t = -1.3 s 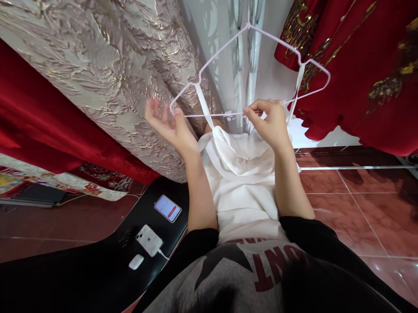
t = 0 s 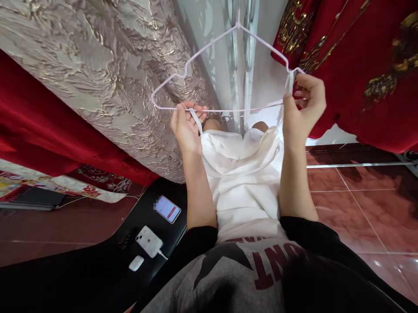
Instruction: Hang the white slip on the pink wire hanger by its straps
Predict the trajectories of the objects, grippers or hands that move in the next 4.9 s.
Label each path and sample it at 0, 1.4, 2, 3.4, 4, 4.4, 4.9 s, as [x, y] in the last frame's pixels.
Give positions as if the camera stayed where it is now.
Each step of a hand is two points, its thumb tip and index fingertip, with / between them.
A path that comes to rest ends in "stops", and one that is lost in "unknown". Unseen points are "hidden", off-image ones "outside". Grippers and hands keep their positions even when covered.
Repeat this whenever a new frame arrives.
pink wire hanger: [235, 73] [236, 74] [237, 75] [247, 72] [242, 71] [246, 70] [248, 72]
left hand: [177, 100]/[192, 107] [175, 99]/[189, 111] [183, 105]/[193, 111] [166, 103]/[172, 100] [162, 102]/[160, 94] [167, 105]/[165, 97] [162, 115]/[162, 118]
right hand: [285, 94]/[289, 81] [350, 68]/[347, 49] [245, 105]/[260, 72] [307, 104]/[294, 92] [297, 78]/[296, 78] [307, 53]/[302, 62] [238, 109]/[238, 110]

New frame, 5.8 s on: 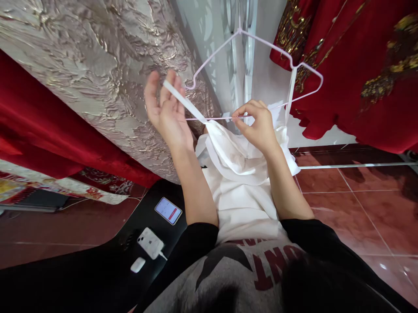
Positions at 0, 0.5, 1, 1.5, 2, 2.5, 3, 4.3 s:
left hand: [174, 96]/[155, 75] [162, 111]/[177, 104] [167, 109]/[179, 107] [169, 110]/[180, 109] [179, 118]/[184, 114] [186, 98]/[171, 83] [163, 103]/[180, 105] [166, 108]/[167, 110]
right hand: [236, 118]/[233, 119] [238, 118]/[234, 116] [277, 93]/[275, 98] [344, 89]/[351, 67] [256, 106]/[257, 101] [258, 107]/[259, 105] [261, 106]/[254, 107] [240, 111]/[239, 113]

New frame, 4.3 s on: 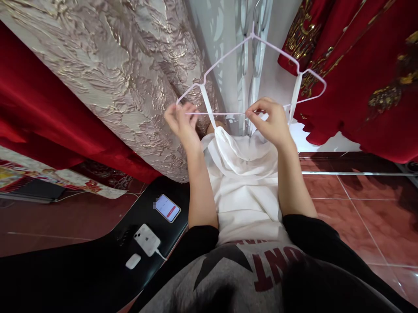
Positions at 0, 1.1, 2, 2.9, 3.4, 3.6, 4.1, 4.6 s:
left hand: [176, 105]/[177, 107] [184, 114]/[167, 103] [185, 106]/[193, 111] [182, 114]/[185, 109] [200, 88]/[181, 73] [183, 85]/[174, 79] [165, 97]/[181, 112] [173, 100]/[186, 114]
right hand: [249, 113]/[248, 115] [247, 118]/[246, 120] [309, 78]/[314, 47] [257, 112]/[257, 106] [260, 112]/[258, 107] [269, 109]/[259, 108] [322, 93]/[325, 83] [325, 65]/[321, 54]

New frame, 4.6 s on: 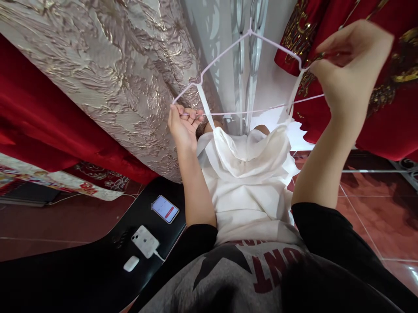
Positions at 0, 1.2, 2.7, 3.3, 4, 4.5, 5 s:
pink wire hanger: [252, 76] [248, 78] [242, 77] [243, 77] [251, 77] [251, 75] [252, 74]
left hand: [168, 100]/[181, 114] [157, 88]/[167, 81] [180, 105]/[192, 112] [189, 109]/[195, 109] [197, 84]/[186, 63] [172, 102]/[182, 107] [167, 103]/[178, 106]
right hand: [320, 64]/[315, 52] [247, 118]/[246, 117] [315, 76]/[321, 42] [254, 111]/[256, 110] [261, 110]/[264, 112] [311, 104]/[310, 87] [313, 67]/[309, 76]

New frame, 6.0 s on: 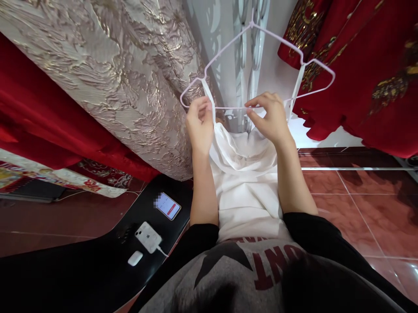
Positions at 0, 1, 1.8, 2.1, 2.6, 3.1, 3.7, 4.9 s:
left hand: [212, 104]/[210, 99] [178, 103]/[185, 100] [187, 98]/[196, 102] [189, 101]/[197, 101] [187, 114]/[183, 104] [204, 91]/[198, 90] [204, 83]/[202, 73] [177, 95]/[189, 105]
right hand: [245, 109]/[246, 108] [249, 114]/[246, 114] [311, 67]/[307, 47] [355, 86]/[370, 71] [271, 98]/[281, 90] [266, 103]/[278, 95] [266, 101]/[277, 95] [311, 96]/[305, 85]

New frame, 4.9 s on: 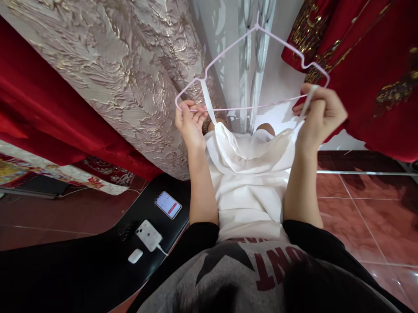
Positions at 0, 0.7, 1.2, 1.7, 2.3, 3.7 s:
left hand: [182, 97]/[193, 106] [180, 100]/[188, 105] [185, 102]/[191, 107] [180, 106]/[175, 104] [218, 104]/[220, 105] [184, 102]/[199, 106]
right hand: [312, 99]/[307, 88] [323, 65]/[314, 71] [320, 75]/[322, 50] [247, 114]/[249, 115] [249, 116]/[251, 119] [290, 102]/[295, 87]

